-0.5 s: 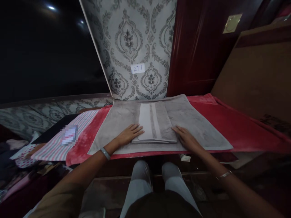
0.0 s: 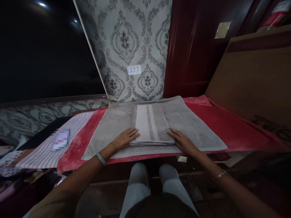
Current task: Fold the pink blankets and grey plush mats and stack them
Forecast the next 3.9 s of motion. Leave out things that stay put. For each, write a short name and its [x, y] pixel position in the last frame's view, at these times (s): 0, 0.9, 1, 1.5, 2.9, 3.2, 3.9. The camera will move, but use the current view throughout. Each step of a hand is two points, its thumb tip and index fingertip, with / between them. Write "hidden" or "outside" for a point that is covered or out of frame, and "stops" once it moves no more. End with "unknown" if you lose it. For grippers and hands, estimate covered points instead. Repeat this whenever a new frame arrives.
folded grey plush mat with pale stripes: [152, 124] [152, 123] [153, 123] [150, 122] hidden hidden outside
left hand: [128, 142]/[139, 136] [137, 132]/[141, 129] [137, 131]/[141, 129] [139, 134]/[142, 131] outside unknown
right hand: [177, 141]/[167, 132] [172, 142]/[167, 130] [169, 143]/[164, 130] [166, 137]/[157, 131] unknown

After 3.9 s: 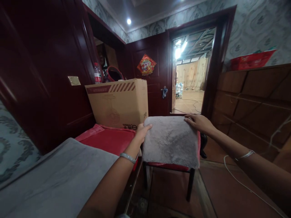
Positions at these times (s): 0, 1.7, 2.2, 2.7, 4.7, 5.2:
folded grey plush mat with pale stripes: [171, 140] [163, 143] [163, 143] hidden hidden hidden

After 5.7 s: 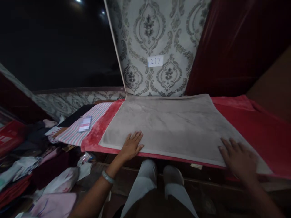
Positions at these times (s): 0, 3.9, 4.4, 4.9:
grey plush mat with embroidered flower: [169, 124] hidden [166, 132] [169, 132]

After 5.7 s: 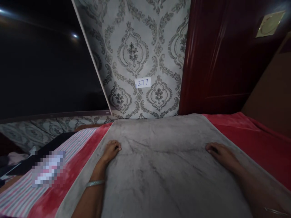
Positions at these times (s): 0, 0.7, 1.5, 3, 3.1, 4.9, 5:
grey plush mat with embroidered flower: [161, 167] [158, 167] [159, 165] [153, 181] [152, 178] [151, 174] [151, 174]
left hand: [120, 149]/[119, 150] [120, 144]/[118, 146] [117, 141]/[115, 142] [93, 215]/[94, 201] [93, 208]/[94, 199] unknown
right hand: [208, 150]/[206, 150] [210, 146]/[208, 147] [206, 149]/[202, 145] outside/[252, 202] [266, 215]/[249, 198] outside outside

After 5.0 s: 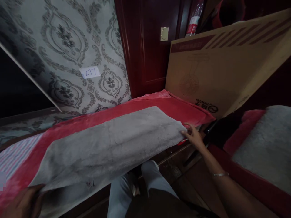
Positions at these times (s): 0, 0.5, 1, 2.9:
grey plush mat with embroidered flower: [116, 147] [114, 146] [115, 152] [122, 122]
right hand: [182, 131]/[183, 125] [177, 139]/[172, 134] [177, 124]/[175, 122] [153, 80]/[156, 80]

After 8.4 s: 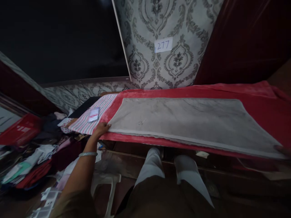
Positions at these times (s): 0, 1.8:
grey plush mat with embroidered flower: [180, 120] [186, 83]

